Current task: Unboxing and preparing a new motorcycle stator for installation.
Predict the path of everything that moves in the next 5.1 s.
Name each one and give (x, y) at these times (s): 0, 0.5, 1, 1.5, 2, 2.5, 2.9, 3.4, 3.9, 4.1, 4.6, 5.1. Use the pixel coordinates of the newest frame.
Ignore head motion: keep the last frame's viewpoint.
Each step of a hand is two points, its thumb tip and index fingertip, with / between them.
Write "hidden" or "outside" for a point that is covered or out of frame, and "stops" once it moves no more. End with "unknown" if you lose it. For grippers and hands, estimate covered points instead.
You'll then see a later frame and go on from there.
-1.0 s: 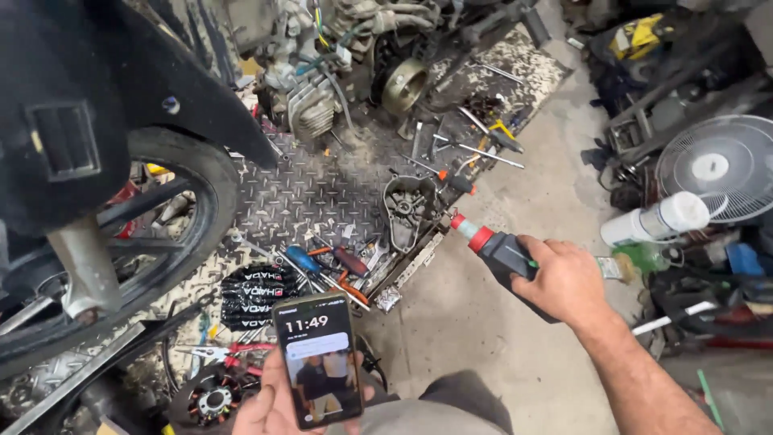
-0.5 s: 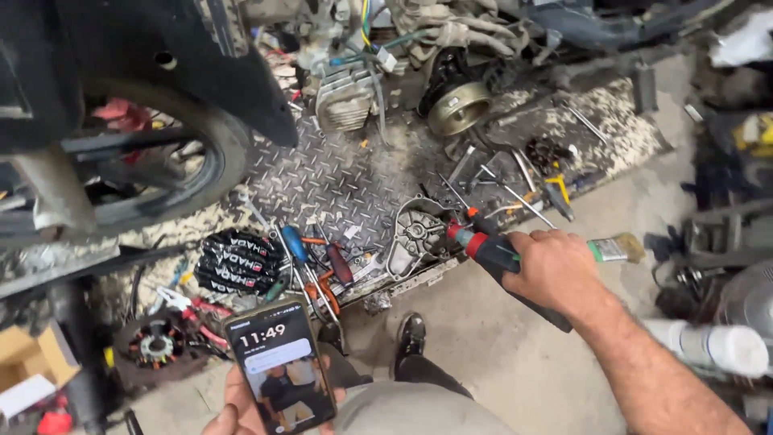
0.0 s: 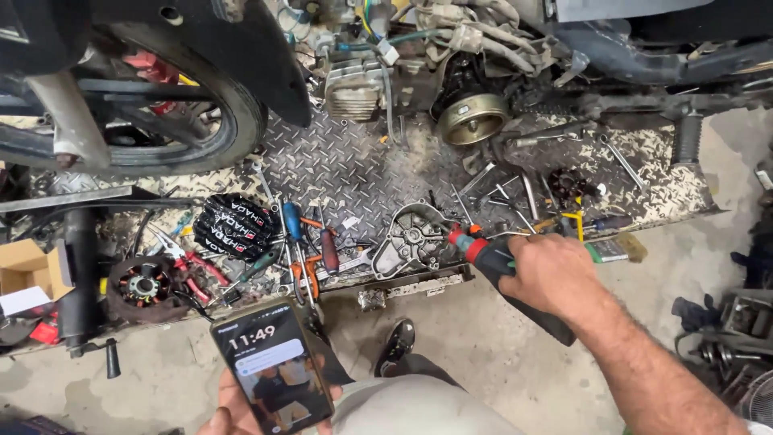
smartphone: (273, 369) (271, 328) (256, 324) (258, 325) (262, 326) (266, 326) (262, 321) (257, 321) (255, 328) (245, 334) (255, 326) (229, 365)
dark plastic bottle with red neck: (507, 275) (509, 271) (508, 268) (510, 270) (499, 272) (486, 246) (485, 245) (484, 242) (456, 222) (483, 234) (509, 274) (425, 196)
green-handled paintbrush: (610, 250) (614, 245) (602, 222) (608, 228) (584, 224) (572, 192) (566, 185) (567, 181) (534, 166) (563, 177) hidden hidden
left hand: (223, 404)/(249, 353) (224, 364)/(243, 322) (209, 362)/(236, 311) (210, 363)/(236, 314) (216, 363)/(247, 304) (220, 362)/(258, 300) (216, 356)/(248, 293) (210, 355)/(243, 299) (206, 369)/(238, 306) (196, 373)/(240, 309) (206, 366)/(235, 309) (178, 417)/(210, 345)
right hand: (507, 280)/(521, 265) (513, 278)/(520, 252) (500, 266)/(520, 258) (504, 269)/(525, 259) (500, 281)/(506, 258) (509, 266)/(501, 248) (507, 263)/(501, 244) (508, 259)/(509, 246) (479, 236)/(475, 224) (502, 244)/(495, 234) (522, 288)/(530, 250) (445, 225)/(455, 177)

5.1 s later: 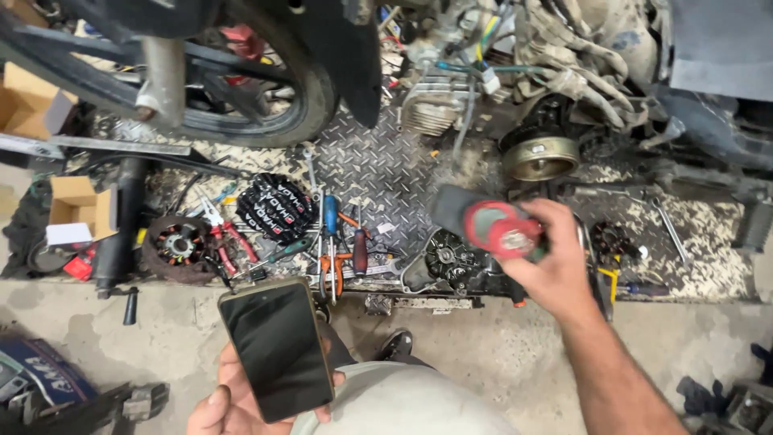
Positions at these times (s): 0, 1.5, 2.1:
smartphone: (277, 349) (249, 367) (242, 356)
dark plastic bottle with red neck: (486, 222) (408, 187) (408, 187)
green-handled paintbrush: hidden (468, 218) (496, 239)
left hand: (224, 390)/(261, 325) (202, 405)/(246, 346) (204, 383)/(244, 331)
right hand: (499, 255)/(521, 210) (466, 229)/(467, 215) (499, 244)/(502, 233)

